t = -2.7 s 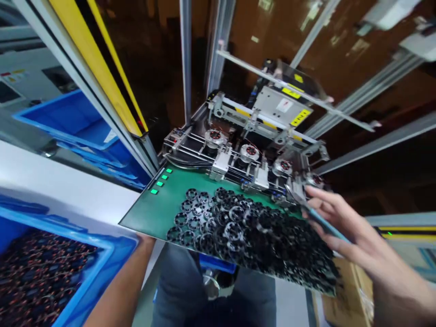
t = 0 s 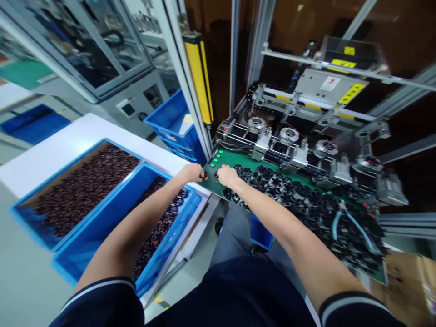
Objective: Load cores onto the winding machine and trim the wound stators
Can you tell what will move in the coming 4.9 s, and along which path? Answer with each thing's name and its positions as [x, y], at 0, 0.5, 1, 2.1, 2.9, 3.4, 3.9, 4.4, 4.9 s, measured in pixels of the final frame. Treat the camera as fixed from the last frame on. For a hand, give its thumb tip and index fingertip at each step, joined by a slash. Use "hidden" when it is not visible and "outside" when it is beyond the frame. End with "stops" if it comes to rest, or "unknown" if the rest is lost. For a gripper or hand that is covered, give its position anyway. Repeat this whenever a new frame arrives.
copper-wound stator: [218, 174] [212, 186] [208, 181] stops
copper-wound stator: [328, 146] [328, 146] [328, 146] [330, 150] [328, 147] [288, 153] [214, 167] [204, 173] [205, 171]
copper-wound stator: [370, 163] [370, 163] [370, 163] [367, 164] [365, 163] [332, 158] [290, 153] [220, 183] [217, 187]
left hand: [201, 180]/[204, 179] [195, 183]/[200, 182] [298, 154]/[300, 145] [333, 159]/[323, 151] [330, 156]/[323, 146] [295, 158]/[283, 156] [217, 171]/[213, 173] [207, 168]/[207, 171] [225, 168]/[234, 167]
right hand: [218, 181]/[220, 176] [217, 192]/[208, 184] [365, 145]/[361, 139] [361, 171]/[360, 174] [362, 174]/[359, 174] unknown

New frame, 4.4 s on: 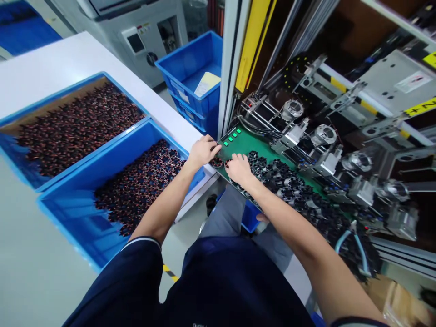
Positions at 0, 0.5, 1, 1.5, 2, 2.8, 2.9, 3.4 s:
unwound black and steel stator core: hidden [245, 152] [245, 146] [308, 123] [313, 129] [357, 178] [352, 179] [338, 149]
unwound black and steel stator core: hidden [267, 162] [260, 155] [357, 150] [351, 159] [416, 219] [394, 214] [368, 175]
left hand: [221, 146]/[218, 149] [241, 151]/[250, 153] [246, 151]/[246, 148] [310, 136]/[307, 121] [324, 139]/[310, 125] [391, 184]/[362, 173] [384, 183]/[359, 175] [364, 157]/[347, 146]
right hand: [226, 168]/[228, 167] [266, 163]/[262, 162] [259, 158]/[261, 158] [339, 154]/[352, 147] [341, 162]/[351, 159] outside/[394, 196] [435, 221]/[378, 191] [368, 175]/[364, 161]

